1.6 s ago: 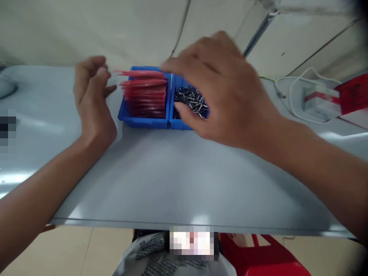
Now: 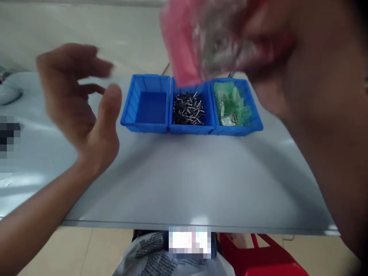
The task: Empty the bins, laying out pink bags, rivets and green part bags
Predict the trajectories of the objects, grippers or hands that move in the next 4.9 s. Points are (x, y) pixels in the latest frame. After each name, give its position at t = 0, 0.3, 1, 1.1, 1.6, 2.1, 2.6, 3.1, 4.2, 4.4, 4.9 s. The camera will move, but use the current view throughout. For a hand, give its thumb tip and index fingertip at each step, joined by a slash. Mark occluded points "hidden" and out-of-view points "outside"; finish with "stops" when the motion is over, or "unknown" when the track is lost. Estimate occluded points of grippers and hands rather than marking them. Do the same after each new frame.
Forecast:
stack of pink plastic bags: hidden (210, 173) (195, 164) (198, 165) (198, 165) (198, 165) (186, 161) (165, 159) (168, 166) (165, 163) (164, 161)
left hand: (138, 98)/(105, 64) (169, 168)/(180, 134) (174, 130)/(182, 121) (175, 130)/(182, 120) (172, 131)/(181, 120) (151, 153)/(161, 149) (177, 162)/(173, 151) (156, 171)/(142, 138) (149, 158)/(142, 144) (145, 153)/(131, 133) (146, 162)/(137, 150)

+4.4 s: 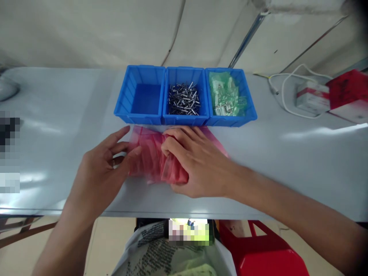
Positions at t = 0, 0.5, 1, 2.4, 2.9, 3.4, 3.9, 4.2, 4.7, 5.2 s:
stack of pink plastic bags: (164, 156) (164, 153) (162, 152) (172, 157) (174, 155) (175, 151) (177, 150) stops
left hand: (144, 146)/(130, 127) (145, 155)/(136, 143) (144, 152)/(135, 142) (165, 165)/(156, 136) (156, 156)/(157, 144) (148, 170)/(162, 156) (154, 169)/(166, 153) (148, 168)/(160, 147) (157, 170)/(172, 157) (188, 184)/(193, 156)
right hand: (167, 179)/(162, 154) (156, 174)/(150, 142) (159, 173)/(153, 141) (165, 192)/(162, 142) (176, 178)/(173, 130) (189, 169)/(179, 145) (186, 168)/(182, 142) (181, 167)/(178, 142) (182, 173)/(178, 142) (184, 182)/(182, 141)

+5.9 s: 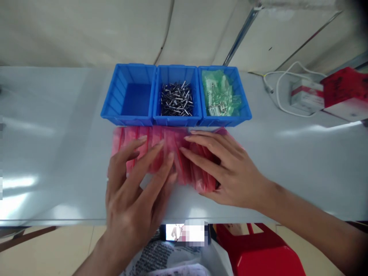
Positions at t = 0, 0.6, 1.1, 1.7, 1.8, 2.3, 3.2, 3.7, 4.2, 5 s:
stack of pink plastic bags: (174, 153) (179, 152) (168, 145) (170, 142) (170, 141) (179, 146) (181, 143) (183, 141) (186, 144) (188, 147)
left hand: (164, 174)/(173, 157) (169, 174)/(177, 156) (201, 181)/(204, 165) (192, 179)/(201, 165) (193, 179)/(199, 170) (207, 185)/(209, 170) (199, 171)/(205, 156) (195, 173)/(203, 157) (214, 177)/(217, 161) (227, 174)/(225, 164)
right hand: (190, 179)/(183, 152) (186, 180)/(186, 143) (192, 205)/(196, 132) (195, 194)/(196, 145) (194, 193)/(196, 143) (223, 179)/(219, 154) (230, 167)/(221, 149) (224, 164)/(215, 154) (245, 178)/(242, 149) (254, 166)/(243, 145)

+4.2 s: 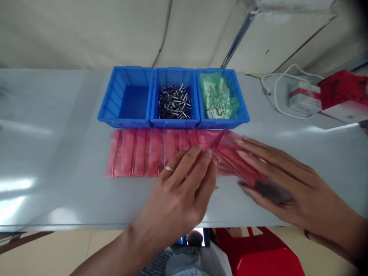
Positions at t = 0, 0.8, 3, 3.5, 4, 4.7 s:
large handful of metal rivets: (175, 103) (175, 103) (172, 105) (171, 103) (170, 102) (172, 92)
left hand: (211, 181)/(214, 165) (225, 178)/(223, 167) (151, 129)/(161, 115) (146, 129)/(159, 113) stops
right hand: (243, 182)/(239, 153) (252, 169)/(240, 149) (170, 110)/(174, 105) (168, 94)/(192, 89) (168, 90)/(188, 82) (175, 100)/(173, 93)

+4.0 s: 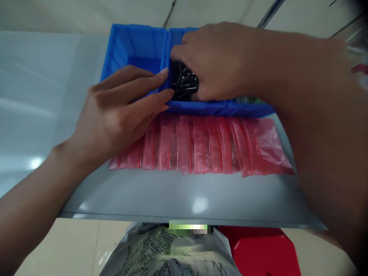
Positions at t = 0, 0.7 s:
large handful of metal rivets: (185, 80) (189, 64)
right hand: (184, 61)/(209, 53) (191, 77)/(188, 67)

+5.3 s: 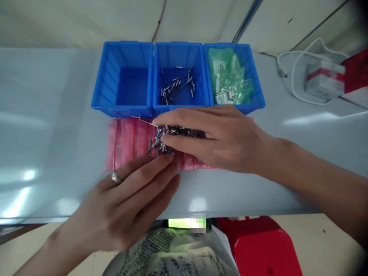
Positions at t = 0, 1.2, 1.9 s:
large handful of metal rivets: (178, 138) (188, 133) (188, 132)
left hand: (148, 196)/(170, 180) (174, 168)/(188, 150) (167, 164)/(189, 152)
right hand: (170, 138)/(167, 142) (214, 148)/(211, 154) (230, 90)/(218, 86)

